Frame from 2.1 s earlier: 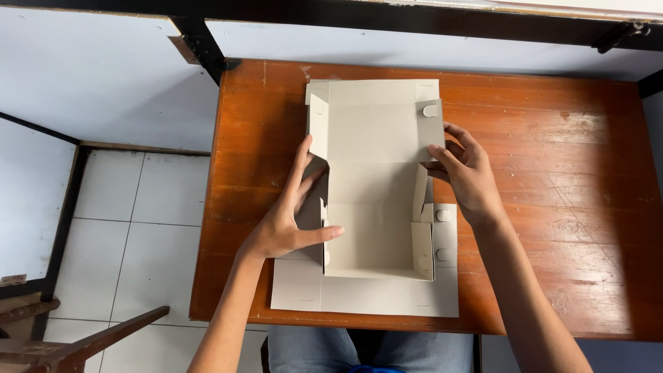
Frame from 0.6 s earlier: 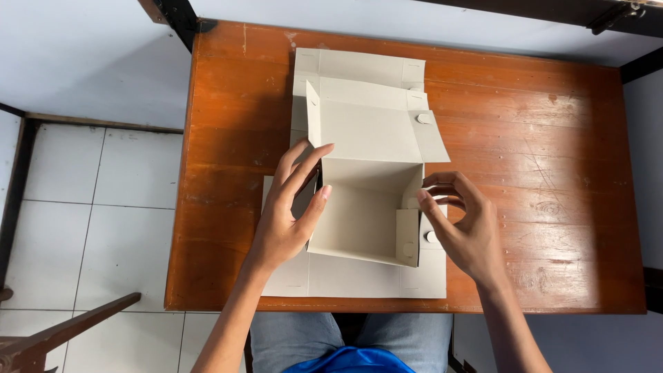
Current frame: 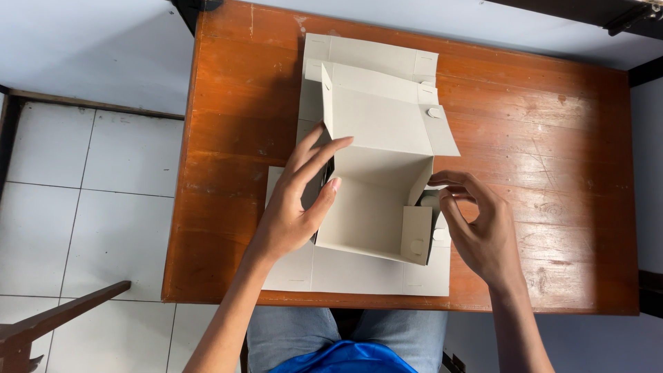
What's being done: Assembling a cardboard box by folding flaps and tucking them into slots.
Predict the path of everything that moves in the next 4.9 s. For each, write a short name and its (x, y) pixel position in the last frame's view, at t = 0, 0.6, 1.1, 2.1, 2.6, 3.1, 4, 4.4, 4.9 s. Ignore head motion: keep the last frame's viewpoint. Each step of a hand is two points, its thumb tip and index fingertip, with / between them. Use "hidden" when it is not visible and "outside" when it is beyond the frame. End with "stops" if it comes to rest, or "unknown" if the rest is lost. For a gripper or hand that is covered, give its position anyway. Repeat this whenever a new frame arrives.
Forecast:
cardboard box with hinged lid: (379, 166) (382, 172) (377, 162) (393, 179) stops
left hand: (334, 183)/(349, 140) (344, 188)/(342, 134) (346, 190)/(353, 138) (389, 222)/(372, 155) (426, 261)/(453, 192) (429, 256)/(456, 192) (430, 256)/(453, 189) stops
right hand: (446, 194)/(431, 179) (432, 202)/(435, 167) (426, 163)/(420, 157) (438, 220)/(433, 214) (458, 208)/(452, 199) (451, 206)/(442, 209) (458, 202)/(447, 216) (443, 192)/(442, 211) (442, 191)/(447, 218)

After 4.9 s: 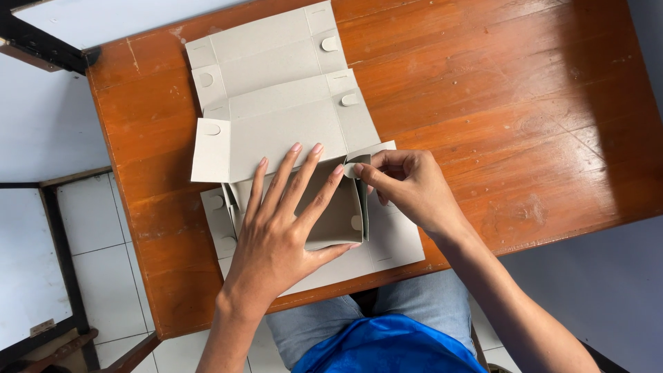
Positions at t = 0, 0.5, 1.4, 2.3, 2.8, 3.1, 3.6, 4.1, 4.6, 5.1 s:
left hand: (363, 240)/(344, 167) (359, 241)/(338, 168) (350, 235)/(340, 181) (324, 210)/(338, 185) (301, 208)/(319, 169) (302, 205)/(321, 169) (308, 206)/(322, 165) (313, 216)/(328, 161) (360, 227)/(332, 159) (331, 145)/(358, 143)
right hand: (355, 165)/(369, 192) (351, 166)/(365, 194) (342, 179)/(360, 185) (341, 167)/(354, 179) (337, 172)/(349, 173) (341, 176)/(354, 181) (346, 176)/(358, 197) (347, 176)/(350, 178) (345, 177)/(361, 177) (351, 180)/(357, 181)

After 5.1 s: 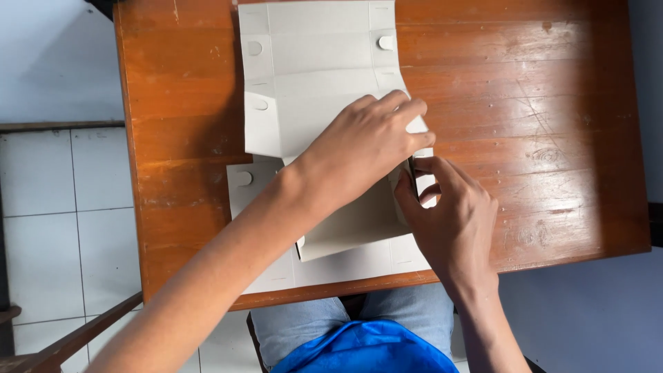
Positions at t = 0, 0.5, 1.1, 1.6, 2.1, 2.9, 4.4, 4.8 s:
left hand: (390, 139)/(419, 142) (395, 140)/(397, 170) (398, 141)/(398, 169) (394, 137)/(395, 166) (380, 141)/(383, 160) (383, 145)/(409, 162) (287, 203)/(278, 190) (273, 198)/(279, 197)
right hand: (405, 177)/(410, 179) (416, 186)/(426, 200) (415, 186)/(423, 193) (418, 179)/(421, 179) (403, 171)/(417, 180) (415, 172)/(425, 191) (295, 187)/(291, 167) (283, 182)/(298, 169)

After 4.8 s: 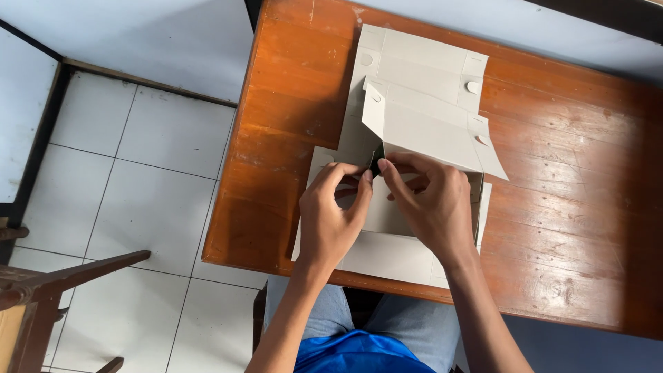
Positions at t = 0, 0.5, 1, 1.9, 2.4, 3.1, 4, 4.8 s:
left hand: (367, 175)/(368, 177) (367, 167)/(362, 170) (359, 160)/(356, 178) (369, 167)/(358, 181) (369, 167)/(360, 182) (372, 175)/(359, 183) (367, 187)/(369, 157) (371, 193)/(377, 157)
right hand: (381, 164)/(388, 159) (381, 185)/(386, 167) (383, 183)/(388, 165) (386, 176)/(387, 165) (385, 178)/(385, 165) (382, 212)/(383, 164) (379, 201)/(377, 160) (377, 192)/(381, 159)

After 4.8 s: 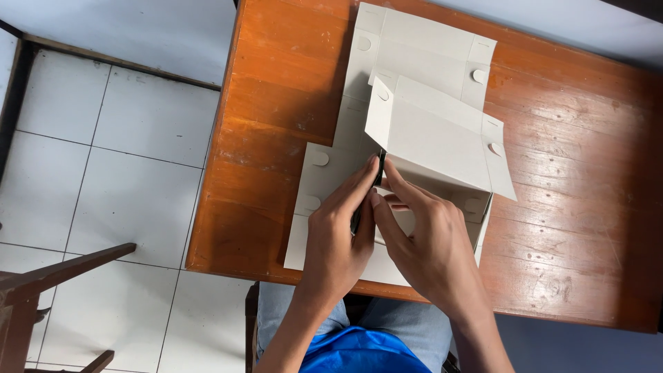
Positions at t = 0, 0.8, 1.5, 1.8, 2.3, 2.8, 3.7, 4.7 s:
cardboard box with hinged lid: (435, 178) (439, 180) (431, 184) (428, 185) (432, 189) (433, 202) (433, 191) (426, 178)
left hand: (370, 199)/(378, 160) (372, 181)/(376, 184) (379, 181)/(366, 190) (374, 184)/(350, 199) (378, 193)/(357, 211) (373, 242)/(353, 266) (373, 129)/(365, 163) (437, 104)/(396, 18)
right hand: (378, 200)/(381, 161) (493, 211)/(502, 251) (480, 205)/(484, 226) (485, 203)/(488, 233) (484, 200)/(494, 238) (480, 252)/(492, 282) (538, 179)/(513, 173) (486, 152)/(478, 156)

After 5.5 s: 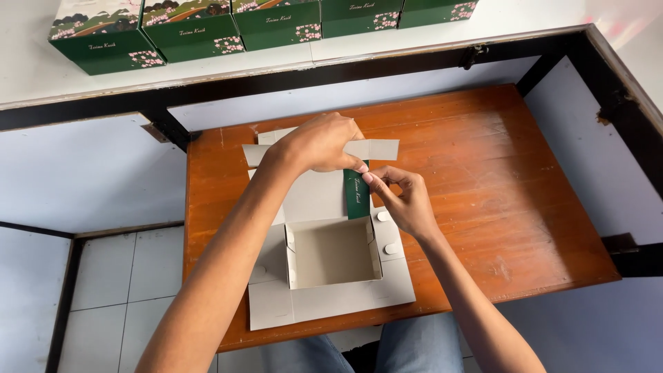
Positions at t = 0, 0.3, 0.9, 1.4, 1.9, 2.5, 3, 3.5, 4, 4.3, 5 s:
cardboard box with hinged lid: (325, 218) (326, 210) (325, 208) (329, 204) (324, 207) (312, 209) (322, 201) (319, 202) (315, 199) (311, 199) (308, 201)
left hand: (361, 164)/(336, 156) (368, 165)/(342, 154) (368, 158)/(361, 129) (259, 191)/(270, 183) (290, 183)/(295, 184) (286, 186)/(291, 184) (294, 199)/(301, 192) (296, 202)/(299, 187) (272, 182)/(266, 160) (269, 176)/(267, 153) (264, 178)/(267, 155)
right hand: (364, 176)/(360, 183) (364, 199)/(365, 204) (364, 197)/(370, 203) (368, 194)/(371, 203) (358, 194)/(366, 189) (271, 178)/(288, 154) (279, 165)/(286, 144) (263, 155)/(247, 138) (266, 143)/(246, 140) (269, 135)/(253, 139) (260, 149)/(273, 148)

